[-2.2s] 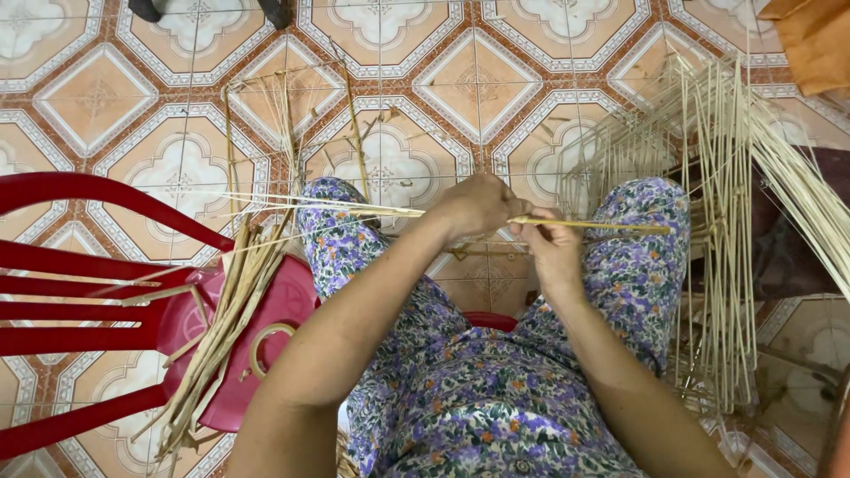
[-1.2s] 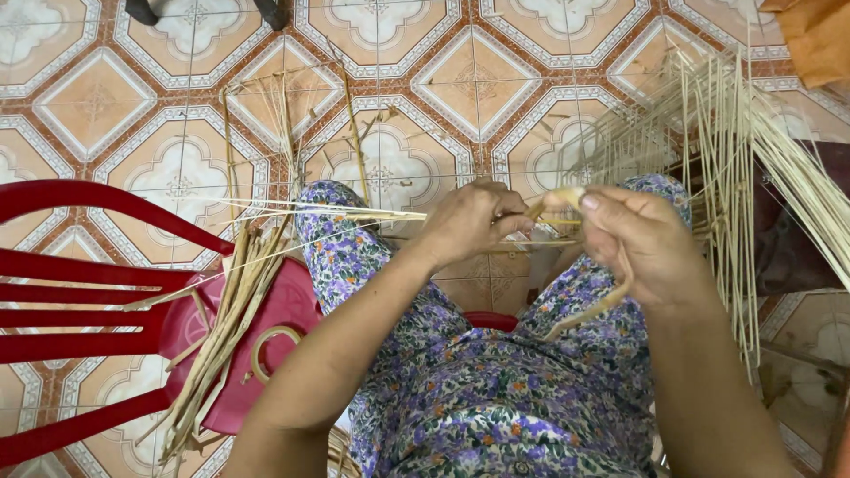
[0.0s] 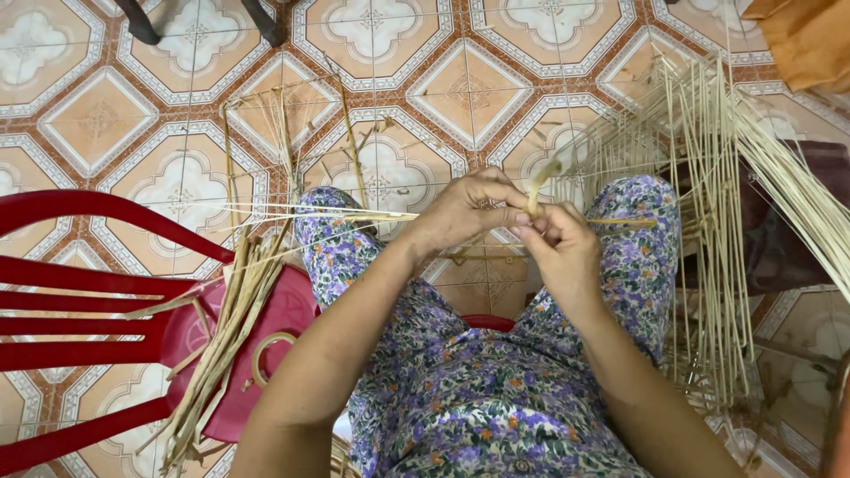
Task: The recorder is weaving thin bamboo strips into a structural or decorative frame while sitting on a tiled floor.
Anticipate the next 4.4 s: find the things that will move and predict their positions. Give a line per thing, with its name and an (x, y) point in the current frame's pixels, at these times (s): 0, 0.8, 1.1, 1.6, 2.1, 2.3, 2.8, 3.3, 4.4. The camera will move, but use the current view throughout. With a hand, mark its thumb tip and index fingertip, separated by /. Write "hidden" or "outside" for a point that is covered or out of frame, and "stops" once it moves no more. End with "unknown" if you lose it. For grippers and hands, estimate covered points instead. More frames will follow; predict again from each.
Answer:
bamboo frame with thin ribs: (494, 220) (495, 223) (495, 224) (494, 225) (493, 221) (493, 222) (487, 217) (495, 211) (496, 202)
wide flat fiber strip: (538, 186) (585, 305) (588, 308) (586, 309) (586, 307) (586, 307) (607, 283) (620, 151) (573, 119)
thin pale bamboo strip: hidden hidden hidden (583, 231) (556, 190) (545, 177) (488, 118) (369, 118) (503, 89)
left hand: (523, 220)/(533, 208) (533, 227)/(528, 219) (523, 228)/(532, 221) (529, 226)/(540, 212) (518, 198)/(504, 206) (515, 183)/(511, 192) (432, 128)/(442, 131) (305, 46)/(320, 26) (511, 189)/(503, 192)
right hand: (522, 228)/(528, 214) (527, 299)/(535, 292) (524, 299)/(532, 292) (521, 300)/(529, 293) (525, 297)/(531, 291) (525, 297)/(531, 289) (552, 269)/(555, 263) (584, 164)/(580, 161) (539, 169)/(541, 178)

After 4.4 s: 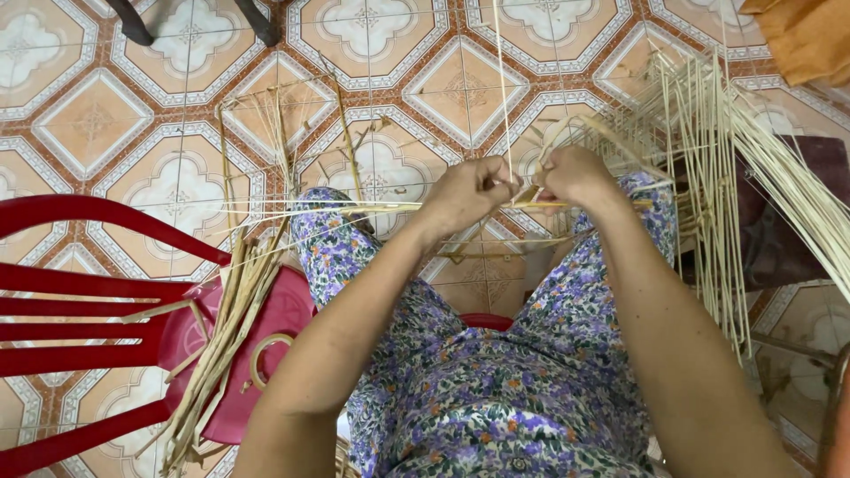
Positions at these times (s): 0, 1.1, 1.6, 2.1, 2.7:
bamboo frame with thin ribs: (497, 206) (494, 220) (492, 223) (489, 231) (489, 234)
wide flat fiber strip: (574, 122) (552, 244) (642, 177) (593, 164) (582, 147)
thin pale bamboo strip: (503, 93) (507, 106) (453, 158) (404, 206) (407, 214)
left hand: (512, 194)/(503, 196) (512, 190)/(503, 205) (508, 211)/(529, 212) (532, 219)/(523, 228) (530, 211)/(529, 220)
right hand: (540, 173)/(542, 181) (556, 241)/(550, 247) (653, 178)/(625, 195) (721, 109)/(697, 110) (543, 209)/(540, 216)

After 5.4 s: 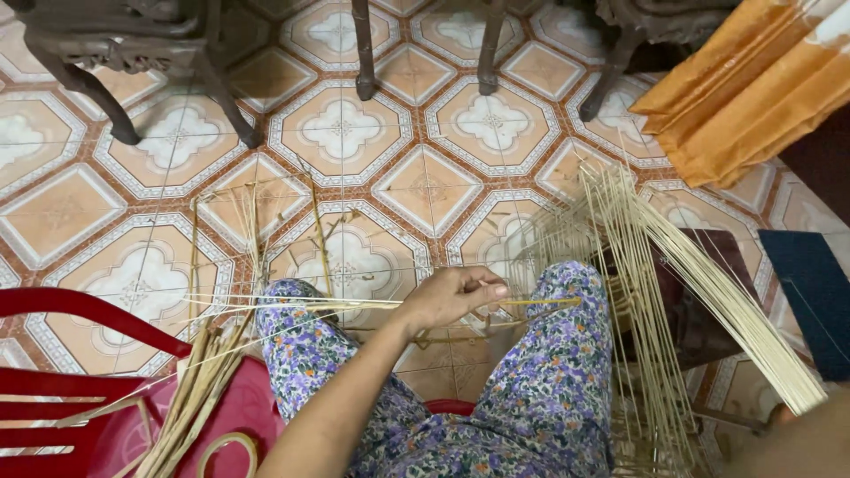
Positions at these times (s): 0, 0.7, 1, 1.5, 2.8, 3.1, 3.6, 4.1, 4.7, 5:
bamboo frame with thin ribs: (458, 304) (449, 309) (444, 312) (440, 312) (440, 300) (440, 298) stops
wide flat fiber strip: hidden hidden hidden hidden hidden hidden (491, 307) (494, 303) (511, 309) (502, 219)
thin pale bamboo strip: hidden hidden hidden hidden hidden (386, 249) (383, 246) (362, 250) (357, 270) (357, 285)
thin pale bamboo strip: hidden (595, 322) (501, 393) (460, 411) (482, 302) (500, 309) (515, 259) (485, 287) stops
left hand: (499, 293)/(501, 289) (488, 268)/(503, 288) (487, 264)/(501, 284) (483, 264)/(494, 278) (474, 305)/(488, 285) (458, 306)/(472, 293) (481, 308)/(476, 296) (488, 299)/(488, 287) (490, 282)/(476, 273) (478, 305)/(479, 278)

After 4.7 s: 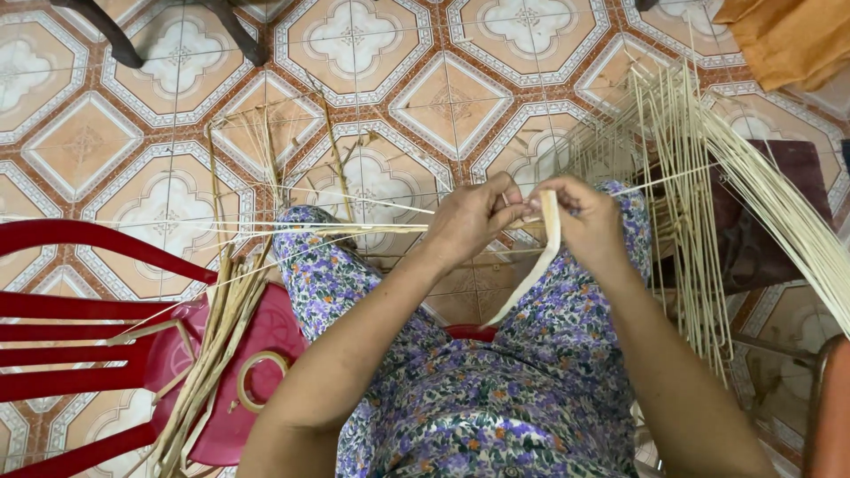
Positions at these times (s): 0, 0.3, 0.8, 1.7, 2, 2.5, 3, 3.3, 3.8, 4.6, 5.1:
wide flat fiber strip: (551, 246) (547, 141) (549, 212) (573, 235) (576, 127) (523, 241) (548, 258) (555, 260) (589, 212) (534, 240) (557, 253)
thin pale bamboo strip: (521, 215) (520, 214) (526, 224) (533, 233) (535, 231) (537, 233) (538, 235) (535, 197) (522, 185) (521, 183) (513, 179)
left hand: (528, 215)/(512, 205) (513, 241)/(515, 211) (511, 237)/(516, 221) (525, 248)/(533, 232) (537, 222)/(527, 225) (531, 222)/(521, 224) (560, 235)/(554, 237) (541, 205)/(533, 209) (530, 193)/(531, 206) (545, 222)/(531, 229) (527, 210)/(508, 201)
right hand: (539, 201)/(537, 192) (537, 180)/(543, 190) (539, 194)/(548, 197) (583, 237)/(570, 247) (668, 178)/(616, 183) (534, 250)/(528, 240) (555, 270)/(543, 272) (567, 272)/(556, 272) (596, 208)/(617, 208) (539, 251)/(546, 219) (567, 254)/(551, 256)

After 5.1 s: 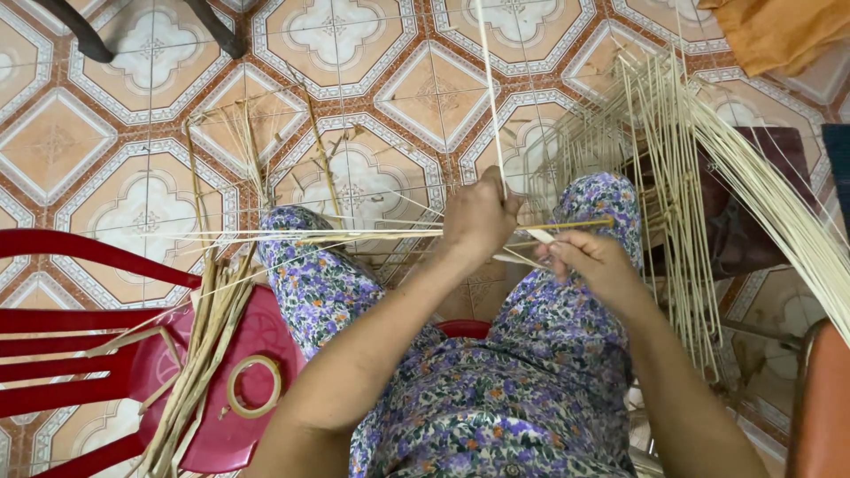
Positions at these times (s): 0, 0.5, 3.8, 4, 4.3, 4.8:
wide flat fiber strip: (547, 244) (590, 250) (526, 202) (524, 184) (522, 197) (535, 128)
thin pale bamboo strip: (502, 170) (449, 138) hidden hidden hidden (450, 127)
thin pale bamboo strip: hidden hidden hidden outside (666, 227) (644, 233)
left hand: (517, 201)/(498, 193) (528, 208)/(487, 115) (525, 202)/(528, 200) (528, 201)/(530, 198) (532, 205)/(530, 202) (539, 187)/(541, 178)
right hand: (557, 245)/(542, 247) (583, 232)/(573, 248) unknown

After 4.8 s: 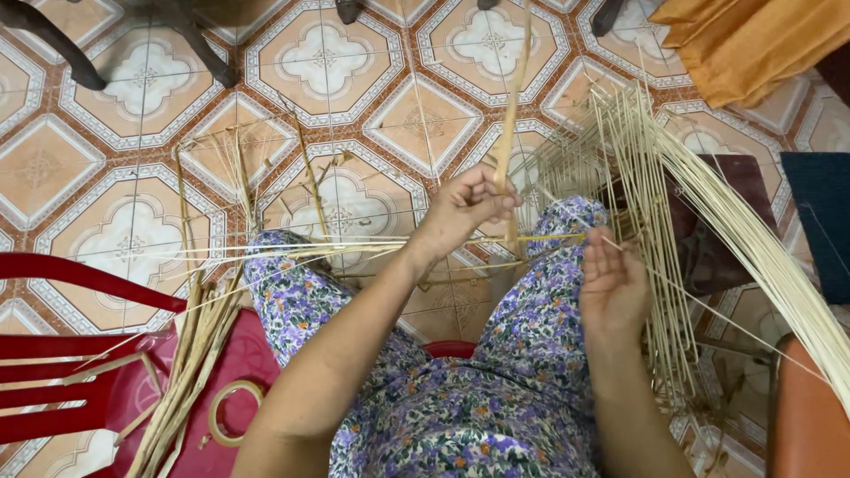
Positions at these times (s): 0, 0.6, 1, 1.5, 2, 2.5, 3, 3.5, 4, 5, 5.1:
wide flat fiber strip: (506, 146) (569, 181) (558, 227) (561, 214) (555, 212) (569, 225) (580, 211) (545, 252) (553, 277) (571, 206) (572, 208)
thin pale bamboo strip: (428, 146) (417, 154) (429, 156) (415, 171) (417, 178) (421, 178) (416, 181) (432, 176) (432, 174) (393, 177) (392, 179)
thin pale bamboo strip: (611, 243) (560, 251) (559, 243) (554, 238) (553, 240) (555, 242) (553, 240) (557, 245) (559, 236) (520, 230) (522, 232)
left hand: (512, 200)/(514, 192) (511, 241)/(521, 197) (524, 245)/(523, 235) (528, 227)/(523, 224) (520, 226)/(513, 224) (514, 236)/(515, 234) (532, 238)/(530, 234) (530, 235)/(524, 237) (553, 238)/(547, 236) (546, 234)/(529, 249) (542, 234)/(530, 242)
right hand: (634, 251)/(627, 244) (563, 255)/(561, 247) (566, 246)/(563, 240) (558, 239)/(556, 236) (547, 254)/(538, 250) (534, 259)/(531, 251) (583, 210)/(592, 196) (549, 262)/(553, 233) (548, 278)/(546, 269) (592, 193)/(587, 183) (605, 226)/(596, 222)

